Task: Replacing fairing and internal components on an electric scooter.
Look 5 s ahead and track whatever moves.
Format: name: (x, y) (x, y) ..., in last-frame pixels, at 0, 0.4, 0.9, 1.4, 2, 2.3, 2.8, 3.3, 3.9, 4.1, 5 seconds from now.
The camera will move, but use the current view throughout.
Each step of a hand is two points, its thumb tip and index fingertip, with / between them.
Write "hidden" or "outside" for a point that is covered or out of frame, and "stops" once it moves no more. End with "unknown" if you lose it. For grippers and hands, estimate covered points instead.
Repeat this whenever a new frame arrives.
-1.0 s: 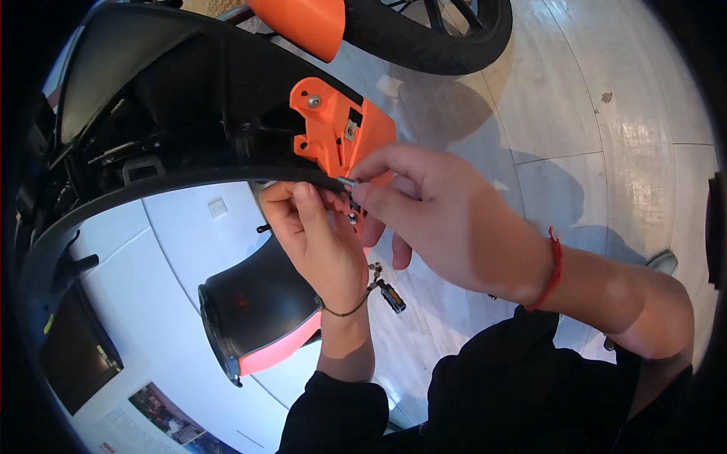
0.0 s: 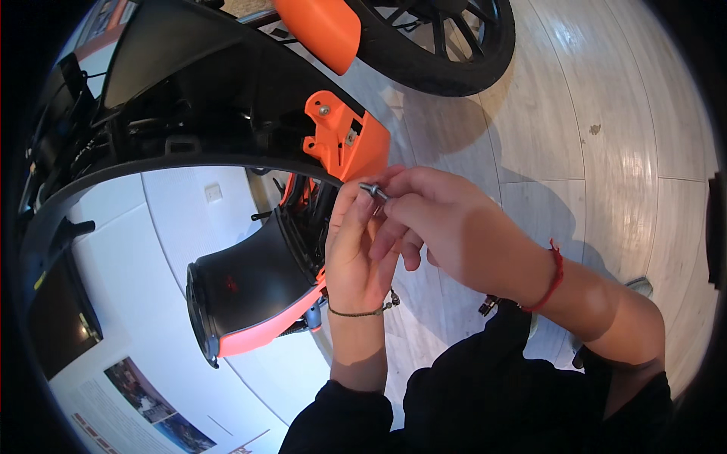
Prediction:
black L-shaped socket screwdriver: (432, 244) (433, 240) (432, 236) (449, 193) (408, 195) (411, 192) (406, 192) (392, 203) (384, 212) (377, 216) (371, 203)
small silver screw: (370, 190) (354, 181) (345, 175) (347, 160) (320, 147) (326, 150) (321, 149) (296, 157) (300, 156) (294, 159) (292, 155)
left hand: (350, 198)/(375, 171) (335, 189)/(363, 176) (337, 184)/(356, 168) (335, 170)/(347, 157) (322, 160)/(329, 149) (331, 165)/(334, 148) (329, 163)/(332, 148) (333, 175)/(343, 152) (325, 178)/(347, 149) (325, 180)/(347, 154) (320, 170)/(348, 151)
right hand: (396, 209)/(381, 209) (381, 202)/(380, 208) (378, 195)/(387, 191) (506, 240)/(496, 204) (451, 227)/(434, 189) (457, 225)/(440, 191) (442, 233)/(435, 194) (422, 249)/(416, 199) (417, 264)/(415, 213) (411, 253)/(395, 215) (416, 259)/(396, 212)

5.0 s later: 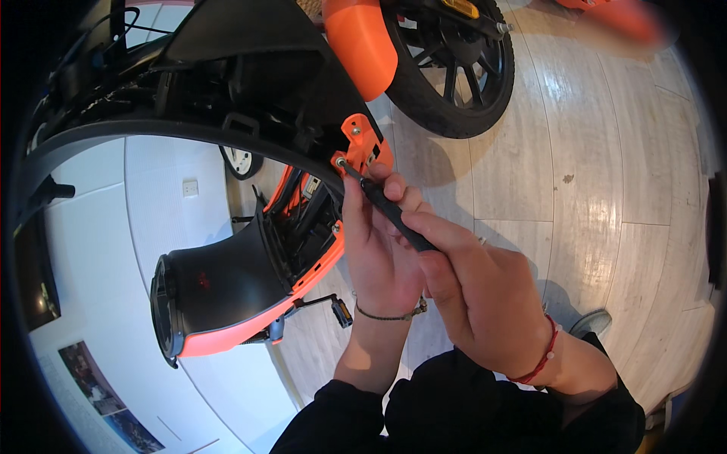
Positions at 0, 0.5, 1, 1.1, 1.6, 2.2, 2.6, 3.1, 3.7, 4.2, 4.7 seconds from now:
black L-shaped socket screwdriver: (395, 216) (391, 212) (389, 216) (390, 224) (386, 226) (383, 222) (368, 234) (372, 235) (382, 230) (395, 235) (409, 215)
small silver screw: (340, 162) (339, 161) (338, 161) (339, 161) (338, 161) (340, 161) (350, 159) (357, 155) (355, 153) (338, 160) (332, 164)
left hand: (347, 181)/(378, 169) (347, 186)/(378, 173) (345, 187)/(380, 178) (347, 192)/(384, 180) (349, 195)/(376, 190) (353, 212)/(380, 198) (342, 206)/(374, 204) (329, 206)/(359, 194) (337, 208)/(370, 191) (358, 215)/(384, 204) (396, 189)/(400, 188)
right hand: (431, 264)/(421, 224) (418, 290)/(414, 226) (411, 297)/(416, 226) (419, 279)/(421, 225) (413, 294)/(412, 244) (414, 292)/(408, 239) (402, 282)/(384, 247) (394, 303)/(406, 243) (400, 317)/(400, 262) (451, 267)/(424, 246) (415, 296)/(427, 217)

